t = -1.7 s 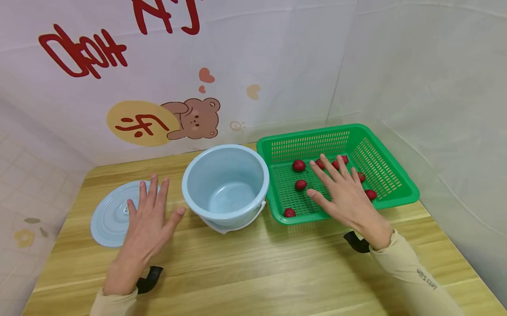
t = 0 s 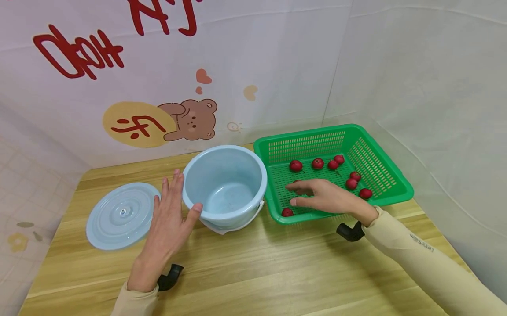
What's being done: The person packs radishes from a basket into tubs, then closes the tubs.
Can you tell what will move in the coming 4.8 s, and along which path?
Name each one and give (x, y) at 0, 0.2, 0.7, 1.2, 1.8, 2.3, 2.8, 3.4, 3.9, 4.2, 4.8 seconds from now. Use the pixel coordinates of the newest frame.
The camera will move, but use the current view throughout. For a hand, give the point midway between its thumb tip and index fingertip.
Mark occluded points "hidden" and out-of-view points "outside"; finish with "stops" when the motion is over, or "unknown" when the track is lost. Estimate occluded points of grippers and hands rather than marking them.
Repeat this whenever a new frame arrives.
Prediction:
red radish: (287, 212) (287, 212) (287, 212) (287, 212) (288, 212) (288, 209) (289, 200) (293, 190) (290, 185) (276, 184) (244, 187)
right hand: (290, 196) (288, 199) (286, 206) (287, 212) (288, 214) (288, 210) (289, 202) (295, 191) (292, 184) (279, 186) (244, 191)

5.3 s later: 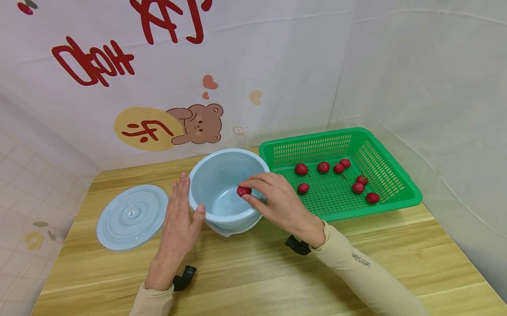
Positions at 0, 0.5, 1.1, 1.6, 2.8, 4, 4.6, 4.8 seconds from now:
red radish: (244, 190) (233, 193) (220, 195) stops
red radish: (303, 189) (303, 189) (303, 189) (303, 189) (303, 189) (301, 187) (300, 180) (301, 175)
right hand: (242, 194) (258, 194) (303, 171) (303, 169) (302, 182) (302, 190) (301, 183) (302, 177)

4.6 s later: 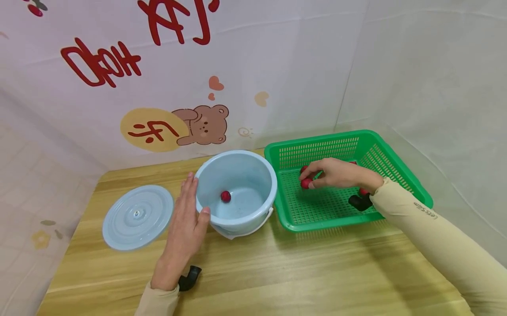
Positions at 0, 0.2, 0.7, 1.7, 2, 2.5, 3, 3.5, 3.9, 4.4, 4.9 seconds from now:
red radish: (307, 183) (308, 178) (318, 177) (291, 176) (276, 176) (256, 179) (245, 183) (243, 188) (239, 195) (235, 203) (235, 203)
right hand: (307, 185) (308, 180) (320, 178) (294, 178) (278, 181) (256, 184) (244, 187) (240, 192) (240, 195) (257, 194) (290, 175)

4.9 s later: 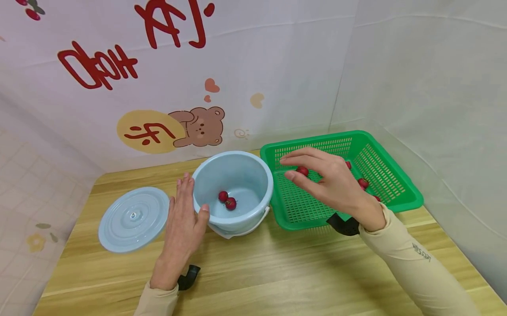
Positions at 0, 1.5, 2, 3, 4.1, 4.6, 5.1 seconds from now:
red radish: (302, 170) (302, 170) (302, 170) (301, 172) (302, 155) (299, 154) (295, 158)
right hand: (285, 173) (300, 160) (299, 166) (301, 174) (302, 156) (301, 153) (298, 157)

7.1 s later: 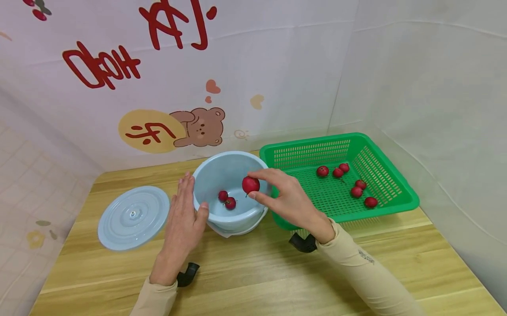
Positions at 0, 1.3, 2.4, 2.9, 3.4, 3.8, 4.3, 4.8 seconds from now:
red radish: (250, 184) (221, 215) stops
right hand: (250, 188) (303, 175) (325, 155) (325, 158) (321, 164) (320, 167) (319, 171) (321, 172)

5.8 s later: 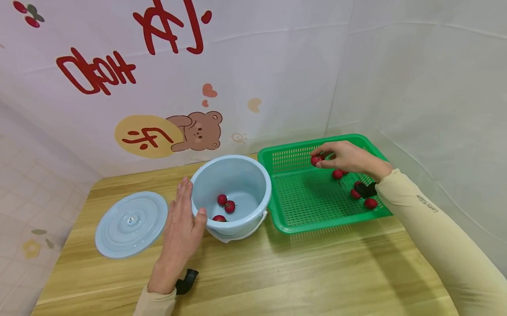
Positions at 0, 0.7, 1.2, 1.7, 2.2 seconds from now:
red radish: (316, 160) (315, 161) (311, 163) (300, 166) (284, 175)
right hand: (316, 161) (315, 161) (312, 164) (301, 168) (284, 177)

